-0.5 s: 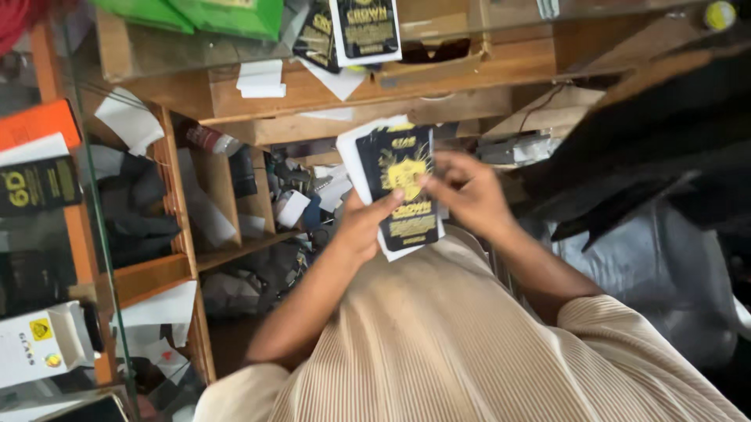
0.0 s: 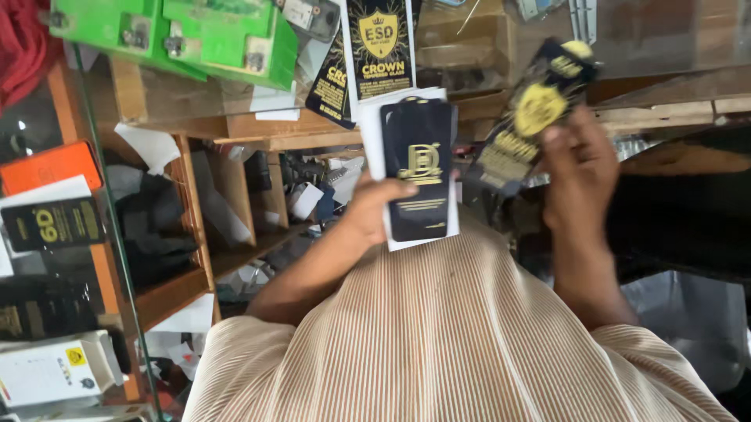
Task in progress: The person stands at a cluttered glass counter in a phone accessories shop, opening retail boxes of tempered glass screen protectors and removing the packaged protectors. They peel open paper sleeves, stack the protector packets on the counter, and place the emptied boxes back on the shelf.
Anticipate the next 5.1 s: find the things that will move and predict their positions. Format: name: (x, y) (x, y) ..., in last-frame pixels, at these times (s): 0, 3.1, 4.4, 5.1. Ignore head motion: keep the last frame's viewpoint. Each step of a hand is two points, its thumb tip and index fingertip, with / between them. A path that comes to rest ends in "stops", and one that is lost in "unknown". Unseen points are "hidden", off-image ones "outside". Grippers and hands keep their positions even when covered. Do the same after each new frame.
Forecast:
dark screen protector with gold D logo: (419, 170) (642, 32) hidden hidden
stack of white sleeved protectors: (401, 166) (405, 147) (504, 40) (504, 40)
white paper sleeve: hidden (437, 152) (549, 149) (466, 178)
left hand: (417, 190)/(433, 155) (418, 170)/(426, 137) (549, 108)/(540, 97) (448, 204)/(447, 128)
right hand: (544, 132)/(550, 102) (511, 98)/(526, 75) (566, 159)/(571, 137) (479, 189)/(483, 167)

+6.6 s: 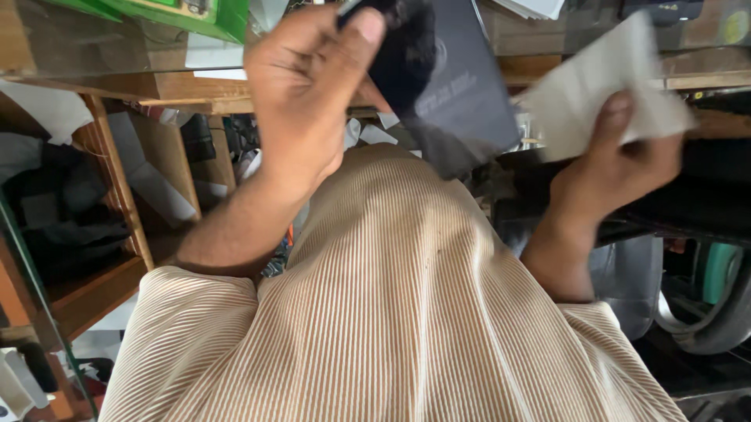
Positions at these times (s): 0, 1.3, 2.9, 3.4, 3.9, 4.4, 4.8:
white paper sleeve: (601, 94) (455, 82) outside hidden hidden hidden hidden
dark screen protector with round logo: (440, 76) (443, 161) hidden outside stops
white paper sleeve: hidden hidden hidden outside (456, 120) (430, 192) (519, 120)
dark screen protector with round logo: hidden hidden hidden hidden hidden (440, 138) (455, 92)
left hand: (367, 32)/(385, 42) (440, 145)/(432, 135) outside (434, 44)/outside (442, 96)/(444, 59) (411, 206)/(411, 187) (448, 155)/(448, 134)
right hand: (603, 95)/(624, 83) (457, 170)/(460, 147) unknown

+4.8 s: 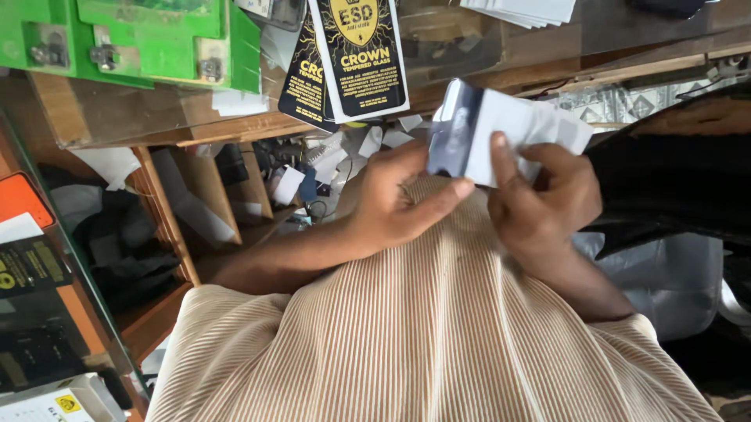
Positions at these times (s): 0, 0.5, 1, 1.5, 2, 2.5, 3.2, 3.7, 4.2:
white paper sleeve: (528, 138) (505, 120) hidden hidden hidden hidden hidden hidden hidden
dark screen protector with round logo: (455, 131) (374, 66) (441, 93) outside outside outside hidden hidden hidden
white paper sleeve: hidden hidden hidden hidden hidden outside (458, 168) (455, 167) (461, 168)
dark screen protector with gold D logo: hidden hidden hidden hidden hidden hidden hidden (479, 100) (450, 70)
left hand: (457, 183)/(457, 160) (295, 58)/(312, 92) (385, 76)/(382, 107) (422, 125)/(429, 75) (415, 143)/(424, 112) (408, 132)/(417, 103) (434, 167)/(415, 172) (455, 90)/(435, 102) (386, 13)/(392, 27)
right hand: (501, 165)/(493, 142) (512, 159)/(504, 130) (453, 168)/(498, 108) outside unknown

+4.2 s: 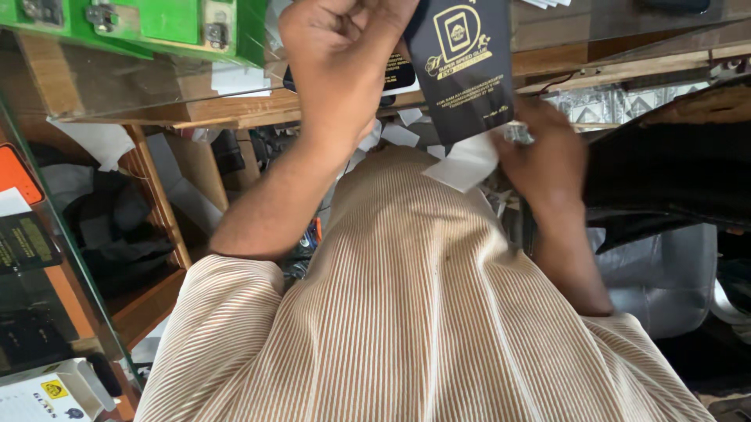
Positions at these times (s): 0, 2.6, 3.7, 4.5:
stack of white sleeved protectors: (542, 4) outside (459, 166) (464, 162)
dark screen protector with gold D logo: (461, 61) outside hidden hidden
left hand: outside/(407, 11) (455, 71)/(452, 30) (450, 173)/(440, 169) (439, 194)/(440, 182)
right hand: (488, 131)/(506, 96) outside (506, 155)/(496, 141) (479, 205)/(483, 192)

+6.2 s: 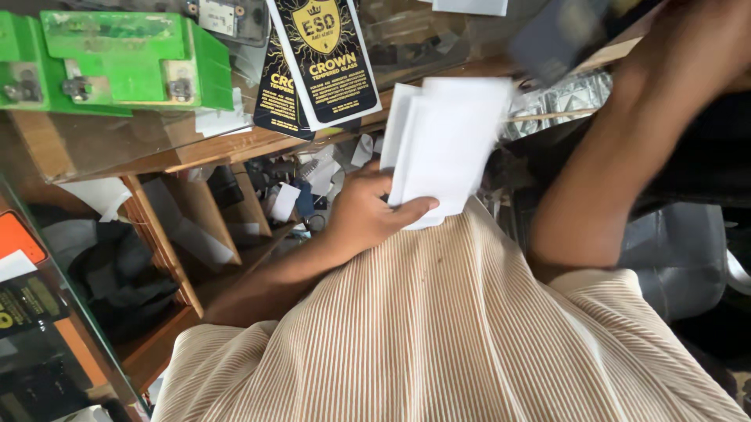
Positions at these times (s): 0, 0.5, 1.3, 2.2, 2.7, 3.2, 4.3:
stack of white sleeved protectors: (440, 152) (419, 150) (402, 159) (415, 169) (386, 173) (394, 153) hidden
white paper sleeve: (460, 147) (445, 143) hidden hidden hidden hidden hidden
white paper sleeve: hidden (387, 143) (425, 184) (421, 181) (392, 179) (401, 163) (391, 131)
white sleeve with dark protector: hidden hidden (380, 122) (407, 113) (369, 114) (381, 91) (421, 195)
left hand: (432, 205)/(423, 184) (419, 207)/(405, 184) (412, 204)/(408, 184) (425, 217)/(422, 199) (404, 214)/(399, 195) (411, 208)/(403, 191) (409, 190)/(407, 182)

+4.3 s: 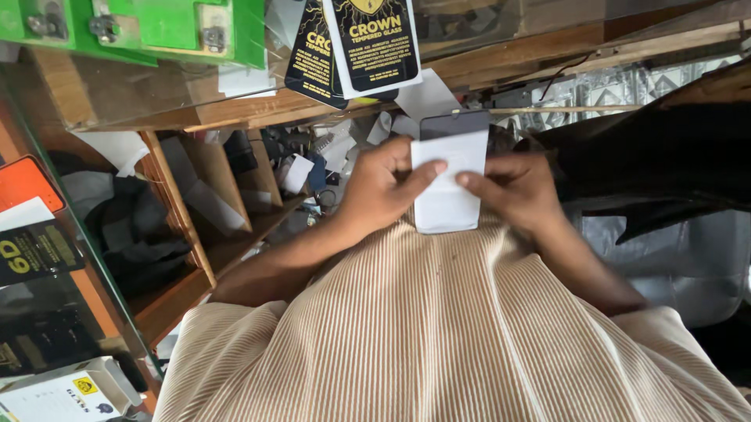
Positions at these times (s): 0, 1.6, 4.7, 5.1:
left hand: (440, 169)/(437, 160) (436, 156)/(428, 163) (442, 149)/(451, 142) (503, 78)/(514, 68)
right hand: (464, 181)/(462, 175) outside unknown

